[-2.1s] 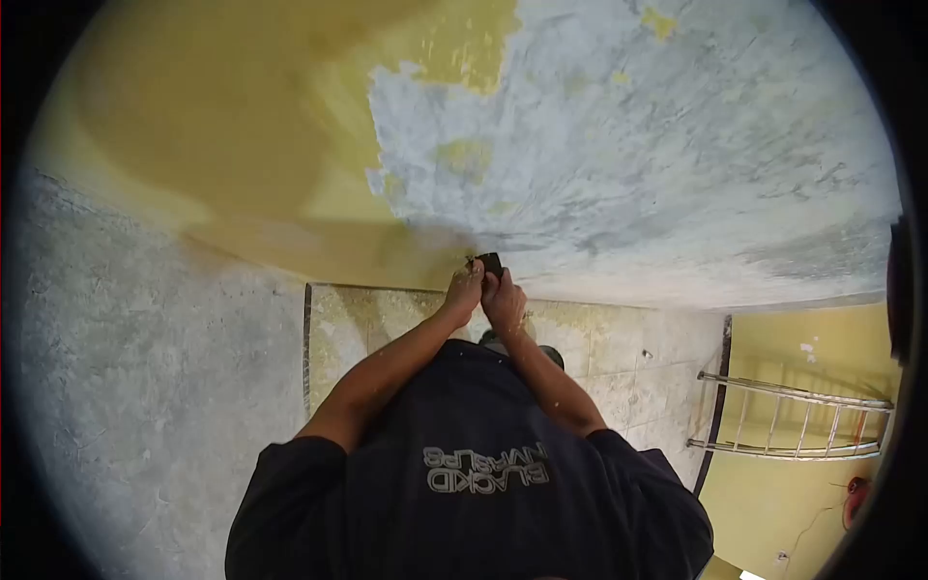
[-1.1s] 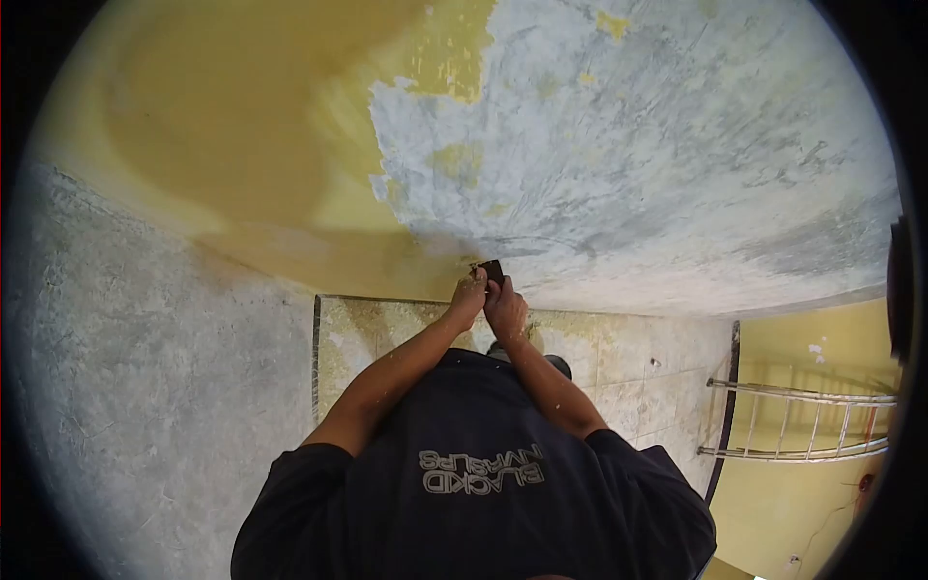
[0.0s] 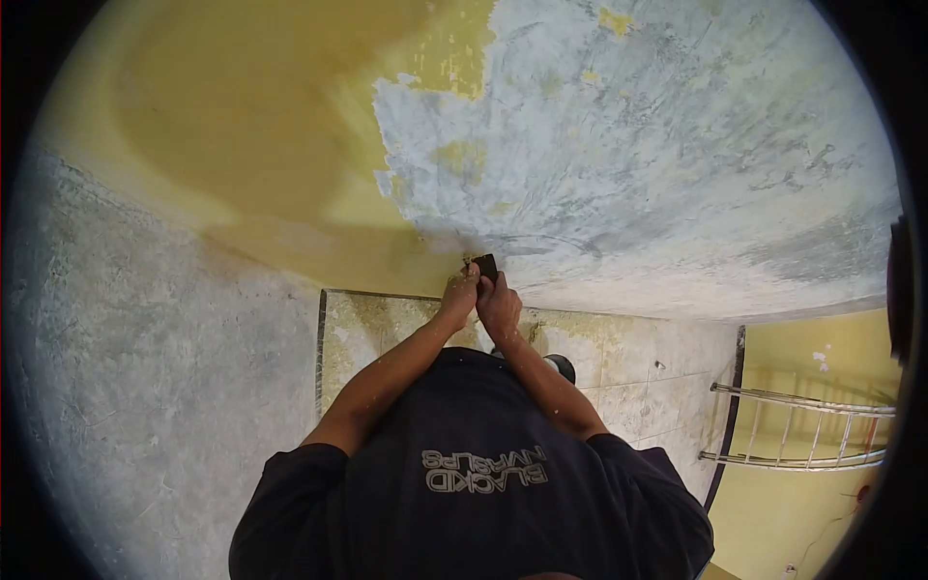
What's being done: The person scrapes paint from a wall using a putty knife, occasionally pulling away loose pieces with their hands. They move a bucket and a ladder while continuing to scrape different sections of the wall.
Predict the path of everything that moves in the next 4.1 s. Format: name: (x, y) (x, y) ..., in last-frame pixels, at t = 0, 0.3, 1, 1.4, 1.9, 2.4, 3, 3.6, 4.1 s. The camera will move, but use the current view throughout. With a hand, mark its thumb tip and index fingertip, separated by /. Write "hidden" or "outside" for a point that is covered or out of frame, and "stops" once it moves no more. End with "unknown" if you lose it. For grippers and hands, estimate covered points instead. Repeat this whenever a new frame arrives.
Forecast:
left hand: (473, 264)/(484, 270) (469, 264)/(478, 276) (471, 270)/(471, 282) (472, 272)/(471, 285) (474, 270)/(469, 277) (472, 269)/(477, 288) (474, 265)/(483, 276) (475, 269)/(482, 276) (471, 272)/(476, 280)

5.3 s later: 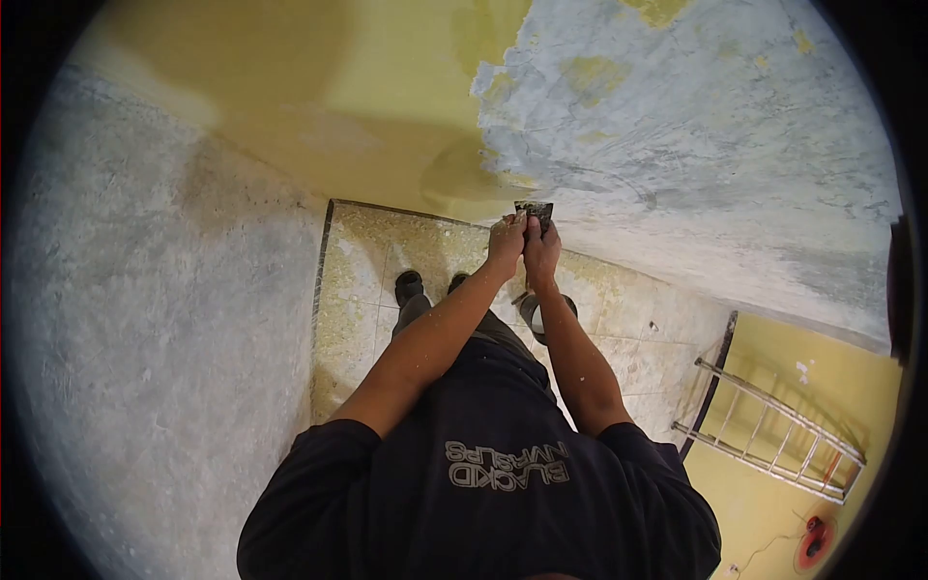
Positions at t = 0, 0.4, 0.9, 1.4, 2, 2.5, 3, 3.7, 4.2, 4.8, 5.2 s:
putty knife with dark blade: (535, 216) (520, 213) (521, 200) (519, 196) (519, 195) (530, 200) (530, 199) (533, 201) (526, 194) stops
left hand: (524, 215)/(527, 217) (510, 214)/(518, 215) (512, 202)/(518, 200) (506, 196)/(517, 199) (509, 187)/(513, 190) (518, 202)/(524, 206) (516, 204)/(526, 207) (518, 199)/(527, 209) (510, 195)/(521, 202) (514, 195)/(524, 203) (510, 195)/(518, 199)
right hand: (534, 218)/(534, 223) (519, 215)/(523, 222) (519, 201)/(524, 209) (515, 198)/(520, 205) (516, 192)/(521, 196) (526, 196)/(531, 204) (525, 200)/(530, 207) (526, 206)/(531, 211) (520, 195)/(528, 200) (525, 200)/(530, 207) (522, 199)/(525, 209)

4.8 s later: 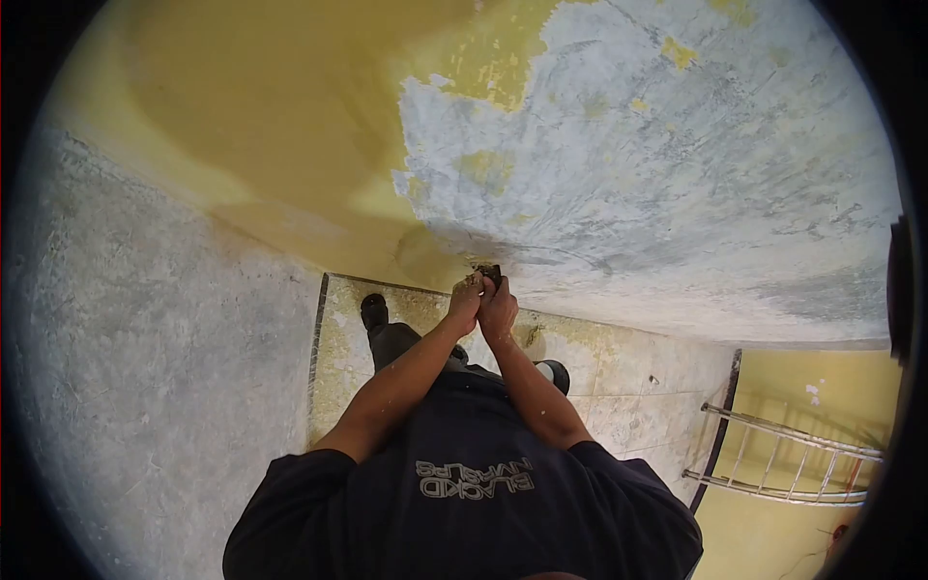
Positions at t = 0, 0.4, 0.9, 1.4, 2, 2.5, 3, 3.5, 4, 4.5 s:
putty knife with dark blade: (490, 277) (484, 275) (484, 275) (480, 277) (483, 273) (482, 271) (478, 269) (492, 277) (500, 274) (515, 274)
left hand: (478, 273)/(488, 279) (473, 273)/(482, 276) (471, 268)/(481, 270) (464, 281)/(471, 288) (467, 270)/(469, 276) (466, 267)/(469, 277) (465, 263)/(469, 274) (478, 275)/(475, 282) (484, 272)/(486, 282) (499, 271)/(514, 274)
right hand: (487, 277)/(493, 283) (482, 277)/(488, 286) (482, 275)/(488, 281) (477, 284)/(481, 289) (478, 276)/(481, 280) (481, 272)/(483, 276) (475, 270)/(480, 273) (488, 275)/(490, 280) (492, 275)/(497, 278) (508, 282)/(514, 285)

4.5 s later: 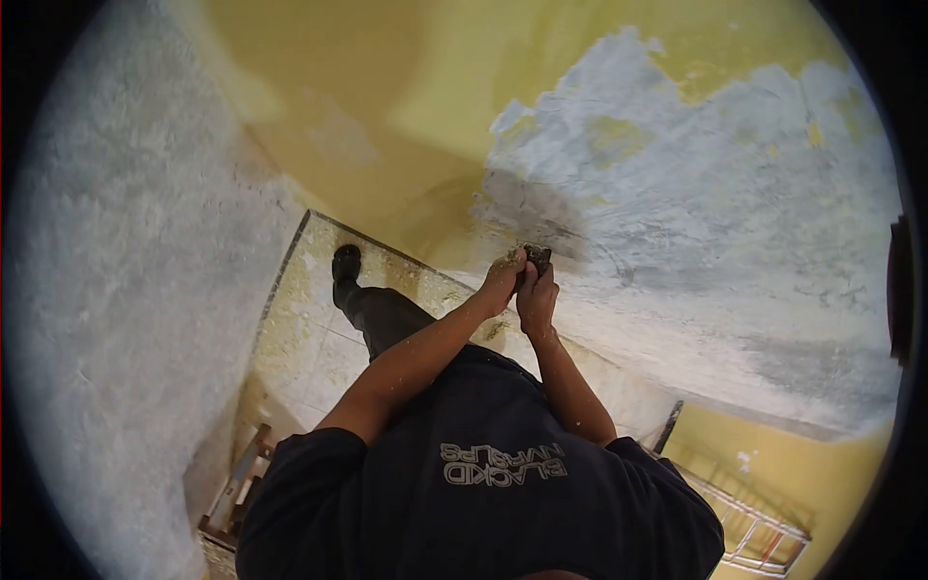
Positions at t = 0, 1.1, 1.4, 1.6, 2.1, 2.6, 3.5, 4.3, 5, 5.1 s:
putty knife with dark blade: (536, 260) (510, 248) (502, 242) (489, 227) (506, 228) (506, 217) (500, 224) stops
left hand: (522, 252)/(533, 259) (498, 249)/(507, 251) (485, 241)/(498, 245) (474, 226)/(487, 231) (489, 223)/(494, 234) (483, 204)/(493, 221) (480, 211)/(488, 227) (481, 218)/(478, 226) stops
right hand: (529, 264)/(532, 270) (503, 252)/(512, 257) (491, 251)/(501, 254) (483, 233)/(493, 237) (496, 229)/(498, 234) (498, 217)/(500, 221) (493, 223)/(492, 227) (493, 222)/(495, 222) (489, 222)/(484, 224) (496, 226)/(487, 224)

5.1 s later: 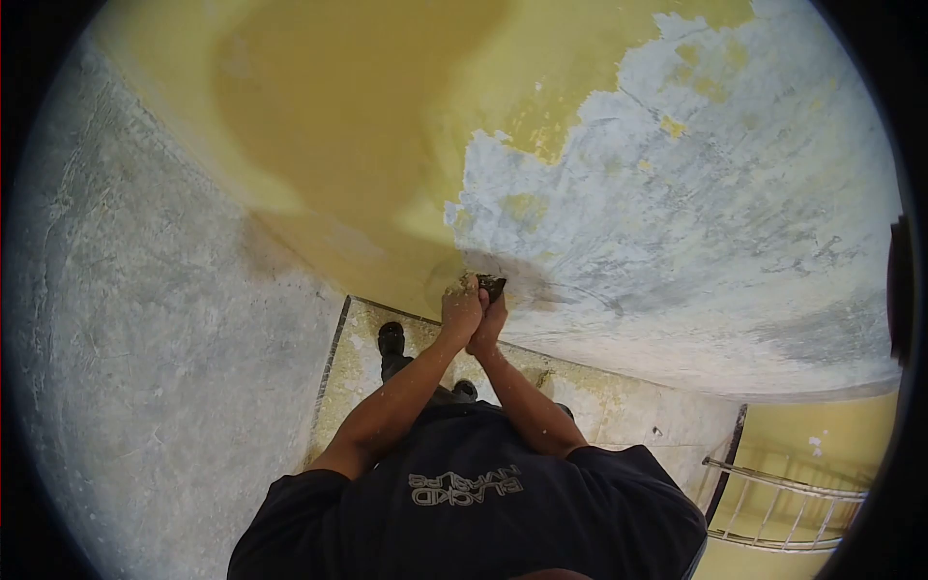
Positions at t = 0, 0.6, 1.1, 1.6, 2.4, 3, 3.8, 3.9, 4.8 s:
putty knife with dark blade: (492, 289) (487, 280) (485, 287) (483, 282) (515, 279) (505, 297) (574, 384) (569, 421) (524, 371)
left hand: (477, 288)/(476, 292) (469, 275)/(476, 279) (469, 277)/(478, 286) (466, 274)/(476, 290) (500, 276)/(489, 272) (480, 291)/(490, 296) (399, 313)/(408, 302) (417, 342)/(422, 331) (512, 368)/(513, 372)
right hand: (486, 291)/(481, 291) (482, 279)/(484, 280) (480, 287)/(484, 290) (477, 284)/(485, 287) (513, 290)/(517, 274) (507, 295)/(501, 293) (568, 386)/(573, 389) (566, 425)/(574, 429) (521, 374)/(519, 381)

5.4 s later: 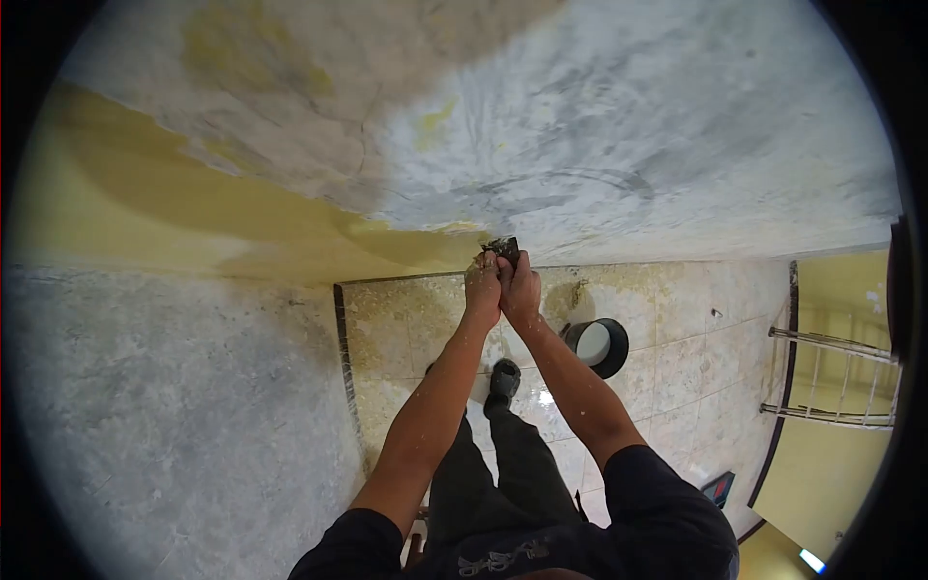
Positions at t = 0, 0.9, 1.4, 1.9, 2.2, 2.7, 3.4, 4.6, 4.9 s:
putty knife with dark blade: (503, 254) (504, 249) (515, 251) (499, 243) (503, 250) (484, 243) (473, 245) (455, 236) (437, 237)
left hand: (490, 254)/(499, 255) (489, 252)/(494, 256) (499, 251)/(507, 254) (487, 252)/(496, 254) (491, 257)/(501, 261) (470, 247)/(483, 250) (461, 255)/(475, 260) (442, 248)/(453, 253) (421, 247)/(440, 252)
right hand: (499, 258)/(511, 260) (494, 250)/(502, 252) (505, 250)/(515, 252) (489, 250)/(500, 253) (498, 259)/(508, 260) (486, 251)/(497, 253) (470, 258)/(481, 260) (447, 249)/(457, 251) (431, 251)/(444, 250)

